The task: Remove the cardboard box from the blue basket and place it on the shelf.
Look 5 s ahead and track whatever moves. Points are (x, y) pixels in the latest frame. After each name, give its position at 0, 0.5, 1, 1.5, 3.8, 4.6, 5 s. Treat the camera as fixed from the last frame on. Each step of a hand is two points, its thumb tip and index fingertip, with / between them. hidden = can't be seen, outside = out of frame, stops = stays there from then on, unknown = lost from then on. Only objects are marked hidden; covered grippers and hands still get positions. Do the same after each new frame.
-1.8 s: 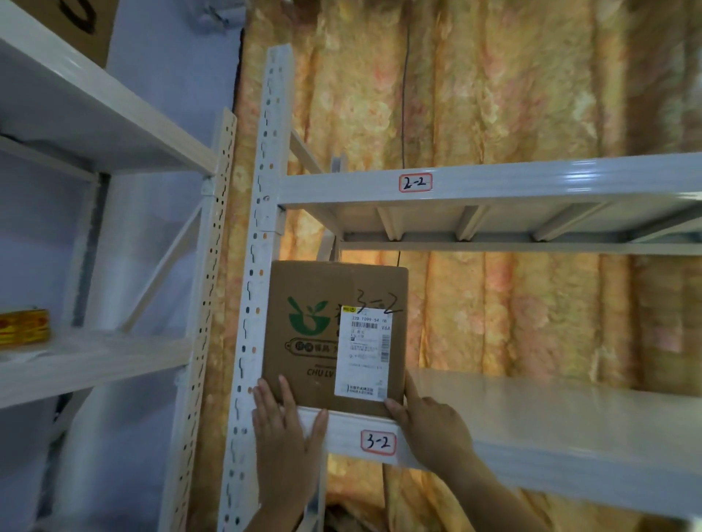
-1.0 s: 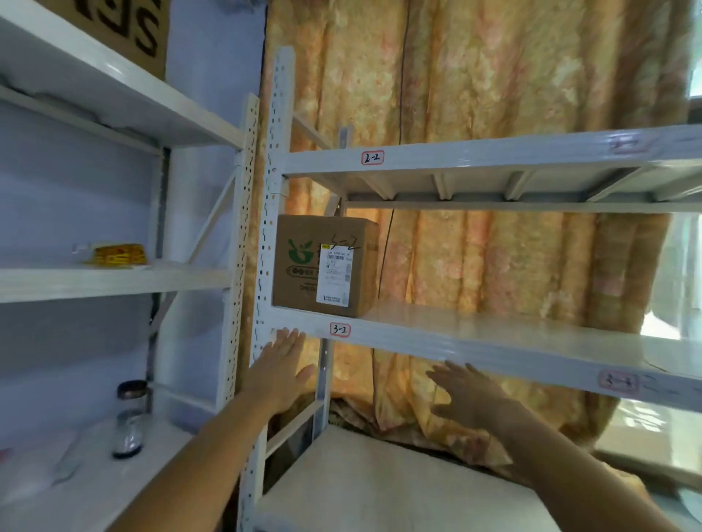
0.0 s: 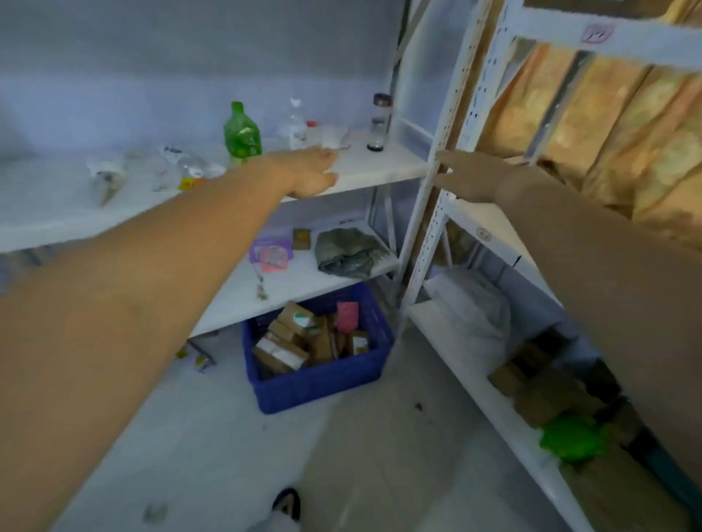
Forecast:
cardboard box with orange patch marked 3-4: (280, 353) (280, 353) (280, 353) (278, 356) outside outside outside
left hand: (336, 172)/(332, 146) (232, 314)/(225, 311) (256, 350)/(253, 346) (278, 362)/(274, 366) outside outside outside
right hand: (431, 176)/(436, 150) (310, 286)/(317, 274) (301, 349)/(308, 338) (285, 358)/(295, 355) outside outside outside

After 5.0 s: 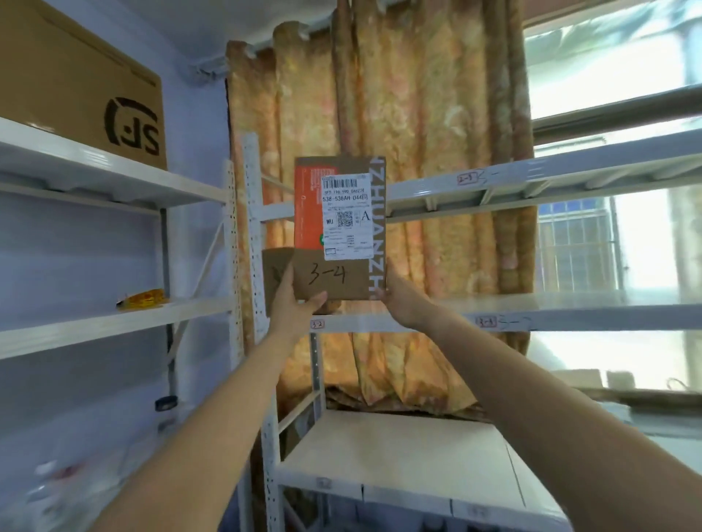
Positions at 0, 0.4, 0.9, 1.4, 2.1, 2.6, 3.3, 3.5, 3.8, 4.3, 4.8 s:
cardboard box with orange patch marked 3-4: (340, 228) (549, 239) outside outside outside outside outside outside outside hidden hidden
left hand: (328, 293)/(305, 258) (524, 311)/(508, 265) outside outside outside outside outside outside/(696, 262) (594, 290)/(568, 277) (364, 390)/(340, 382) outside
right hand: (371, 285)/(370, 255) (613, 298)/(585, 272) outside outside outside outside outside outside (632, 284)/(619, 265) (429, 380)/(416, 358) (312, 508)/(299, 488)

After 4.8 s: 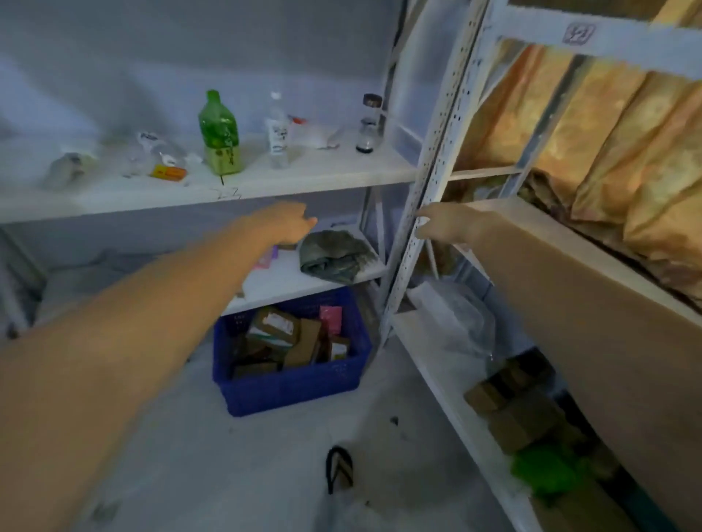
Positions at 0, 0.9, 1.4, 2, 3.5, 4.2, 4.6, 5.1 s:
cardboard box with green-white tape marked 2-4: (274, 328) (274, 328) (275, 324) (274, 325) (440, 8) outside outside hidden
left hand: (314, 218)/(300, 202) (280, 296)/(275, 298) (269, 323)/(260, 334) (271, 331)/(270, 338) (400, 54)/(405, 31) outside outside outside
right hand: (414, 229)/(416, 210) (324, 310)/(323, 309) (299, 359)/(299, 357) (296, 332)/(300, 350) (440, 73)/(466, 35) outside outside unknown

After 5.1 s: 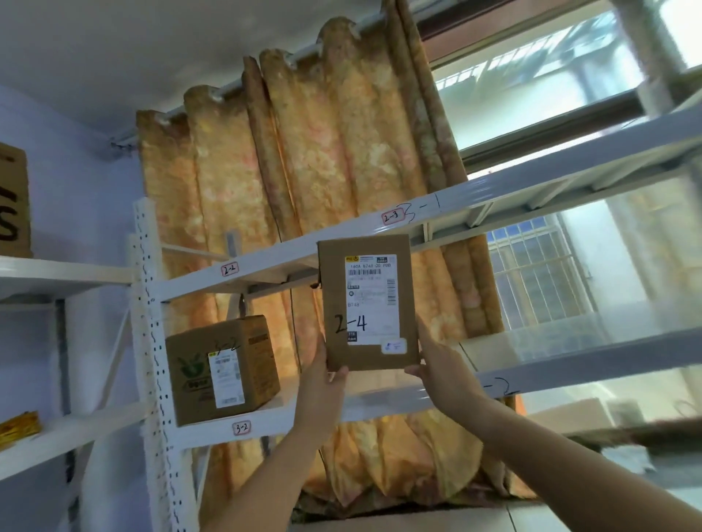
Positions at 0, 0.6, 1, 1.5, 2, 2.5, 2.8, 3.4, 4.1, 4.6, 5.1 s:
cardboard box with green-white tape marked 2-4: (367, 303) (597, 200) outside outside outside outside outside outside hidden hidden hidden
left hand: (346, 366)/(327, 324) (530, 281)/(509, 260) outside outside outside outside outside (692, 210)/(685, 174) unknown
right hand: (408, 363)/(409, 304) (625, 262)/(628, 218) outside outside outside outside outside outside (423, 456)/(399, 428) outside outside

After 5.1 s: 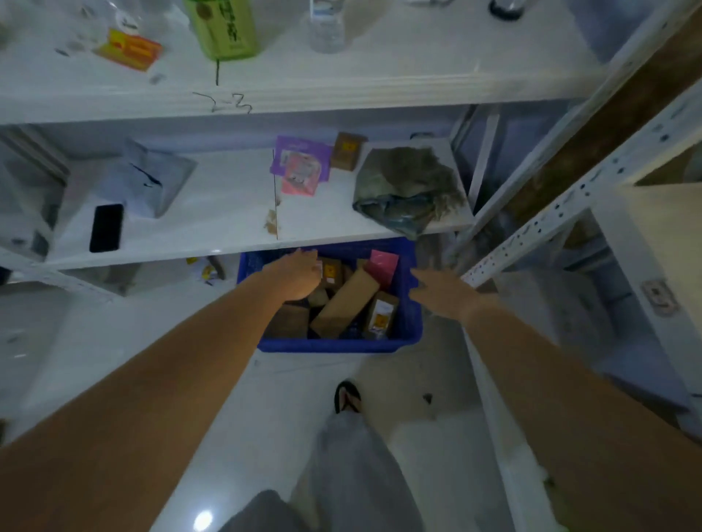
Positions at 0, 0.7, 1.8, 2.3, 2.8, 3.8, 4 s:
long cardboard box marked 4-4: (346, 303) (349, 288) (356, 270) (399, 221) hidden hidden hidden
left hand: (316, 265)/(311, 262) (354, 315)/(341, 283) (358, 277)/(351, 272) (380, 281)/(366, 225) unknown
right hand: (405, 287)/(410, 271) (361, 314)/(366, 303) (361, 291)/(367, 285) (400, 268)/(414, 240) unknown

